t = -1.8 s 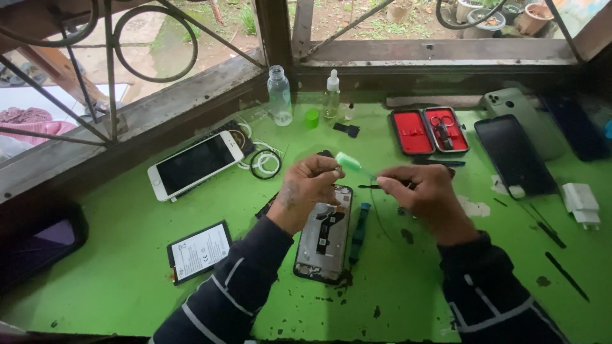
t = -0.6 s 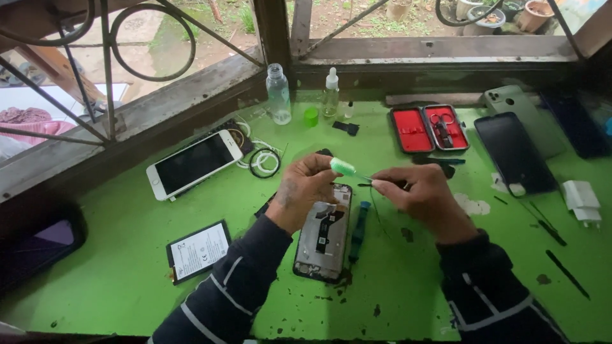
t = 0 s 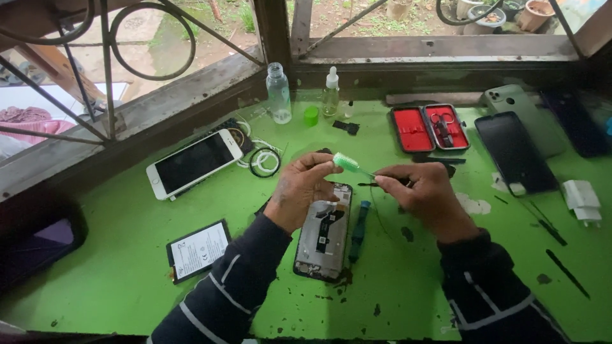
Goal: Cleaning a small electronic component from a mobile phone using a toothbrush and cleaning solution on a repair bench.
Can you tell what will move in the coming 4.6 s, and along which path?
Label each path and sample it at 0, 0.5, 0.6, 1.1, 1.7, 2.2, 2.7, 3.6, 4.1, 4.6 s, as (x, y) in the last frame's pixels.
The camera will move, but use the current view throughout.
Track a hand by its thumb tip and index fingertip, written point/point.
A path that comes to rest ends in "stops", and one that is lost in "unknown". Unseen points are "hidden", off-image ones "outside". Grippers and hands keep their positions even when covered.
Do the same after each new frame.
right hand: (379, 177)/(376, 175) (378, 184)/(372, 182) (381, 179)/(376, 177) (380, 179)/(375, 178) (382, 180)/(377, 177) (382, 182)/(378, 179) (376, 190)/(371, 185) (384, 182)/(378, 179) stops

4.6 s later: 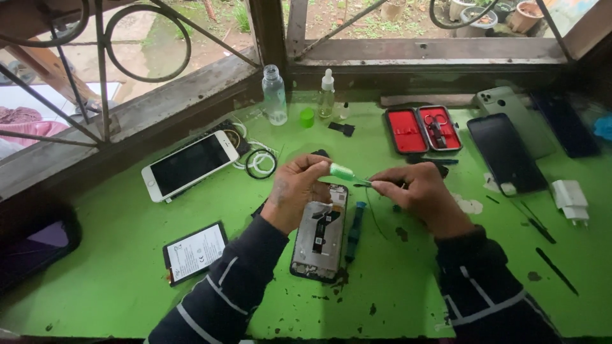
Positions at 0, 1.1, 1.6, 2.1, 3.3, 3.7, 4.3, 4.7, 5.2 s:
green toothbrush: (368, 183) (385, 156) (384, 157) (379, 161) (376, 163) stops
small black camera module: hidden hidden hidden (234, 241) (234, 241) (234, 243) (249, 280) (248, 294) (247, 325)
left hand: (325, 164)/(328, 164) (354, 171)/(354, 167) (346, 158)/(348, 152) (175, 218)/(176, 212) (240, 251)/(230, 245) (237, 247)/(229, 250) (253, 286)/(245, 285) (257, 316)/(248, 288) (253, 338)/(243, 321)
right hand: (375, 184)/(370, 183) (391, 161)/(391, 158) (389, 157)/(387, 156) (387, 166)/(386, 163) (384, 166)/(383, 166) stops

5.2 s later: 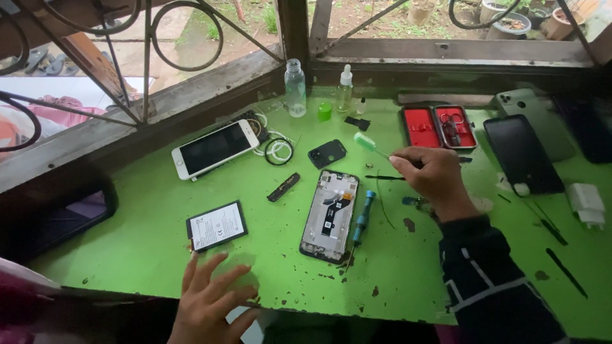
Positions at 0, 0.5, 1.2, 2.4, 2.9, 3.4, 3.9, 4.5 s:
green toothbrush: (387, 157) (367, 168) (360, 174) (367, 171) (371, 172) (371, 178) stops
small black camera module: (256, 298) (264, 306) hidden hidden hidden hidden (334, 170) (331, 169)
left hand: (262, 311)/(254, 294) (269, 312)/(263, 297) (306, 203)/(301, 195) (345, 165)/(342, 164) (338, 161)/(337, 160) (335, 155)/(337, 162) (338, 158)/(336, 166) (338, 151)/(336, 170)
right hand: (394, 161)/(395, 159) (375, 172)/(373, 169) (366, 179)/(365, 174) (372, 174)/(367, 173) (377, 176)/(371, 174) (379, 178)/(373, 177) stops

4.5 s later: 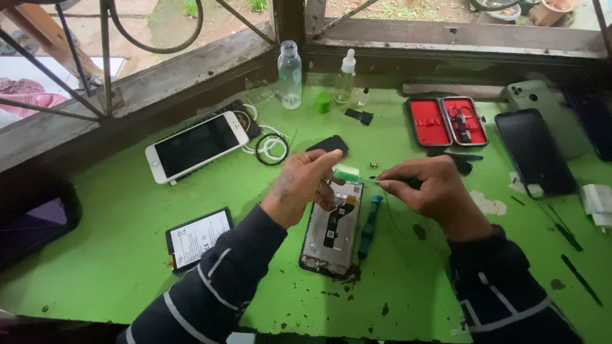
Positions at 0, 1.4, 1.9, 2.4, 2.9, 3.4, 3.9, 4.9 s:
left hand: (341, 150)/(338, 171) (342, 159)/(337, 170) (337, 157)/(334, 168) (336, 155)/(335, 165) (338, 153)/(339, 163) (338, 163)/(335, 159) (336, 162)/(334, 161) (329, 158)/(334, 153)

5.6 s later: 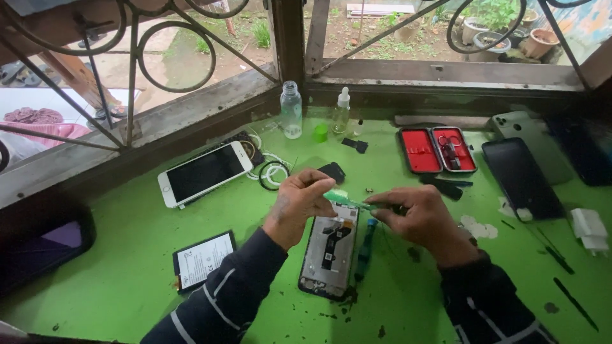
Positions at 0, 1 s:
green toothbrush: (364, 206) (366, 189)
right hand: (372, 212)/(368, 201) (381, 203)/(368, 201)

